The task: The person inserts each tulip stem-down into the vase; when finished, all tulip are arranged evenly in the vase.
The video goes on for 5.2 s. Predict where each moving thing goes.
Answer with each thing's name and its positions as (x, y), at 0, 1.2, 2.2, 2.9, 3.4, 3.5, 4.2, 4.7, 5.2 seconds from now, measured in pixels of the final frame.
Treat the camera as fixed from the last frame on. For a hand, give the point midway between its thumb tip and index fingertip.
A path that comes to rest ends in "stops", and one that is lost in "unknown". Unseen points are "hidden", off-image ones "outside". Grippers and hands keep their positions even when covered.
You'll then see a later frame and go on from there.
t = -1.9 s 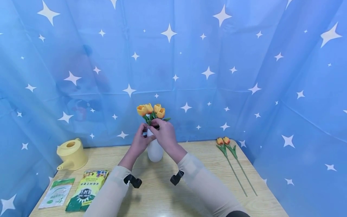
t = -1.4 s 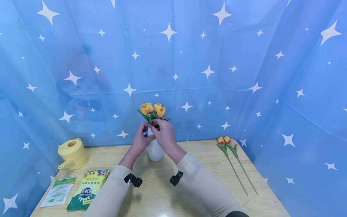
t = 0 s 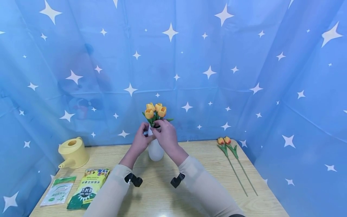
yellow tulip with red base: (228, 158) (228, 158) (228, 158) (227, 156) (227, 156) (225, 156) (219, 143) (211, 139) (209, 133)
right hand: (156, 126) (192, 139) (230, 152) (233, 156) (232, 158) (232, 158) (226, 147) (216, 140) (212, 133)

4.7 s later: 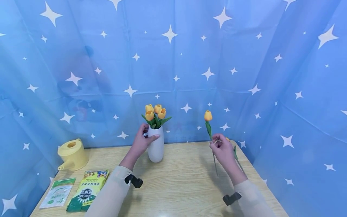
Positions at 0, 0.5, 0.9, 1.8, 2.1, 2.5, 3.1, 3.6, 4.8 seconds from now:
yellow tulip with red base: (211, 139) (210, 133) (206, 131) (200, 119) (195, 118) (187, 113) (174, 113) (163, 114) (159, 117)
right hand: (215, 141) (211, 134) (207, 131) (200, 120) (195, 118) (184, 117) (172, 119) (163, 125) (161, 125)

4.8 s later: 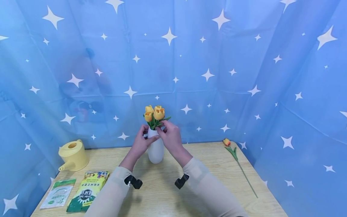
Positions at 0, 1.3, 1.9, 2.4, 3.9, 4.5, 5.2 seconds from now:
right hand: (160, 126) (159, 127) (159, 128) (170, 132) (242, 159) (242, 160) (240, 155)

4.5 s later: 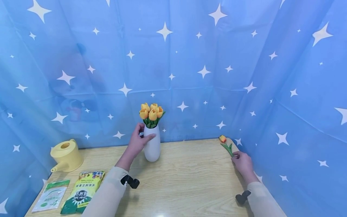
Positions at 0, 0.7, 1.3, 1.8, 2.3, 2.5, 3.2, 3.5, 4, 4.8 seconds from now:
yellow tulip with red base: (233, 157) (231, 151) (223, 146) (215, 141) (210, 136) (208, 134) (203, 124) (199, 116) (191, 109) (173, 101)
right hand: (238, 156) (236, 152) (228, 147) (219, 143) (213, 137) (210, 135) (198, 126) (196, 116) (185, 110) (170, 105)

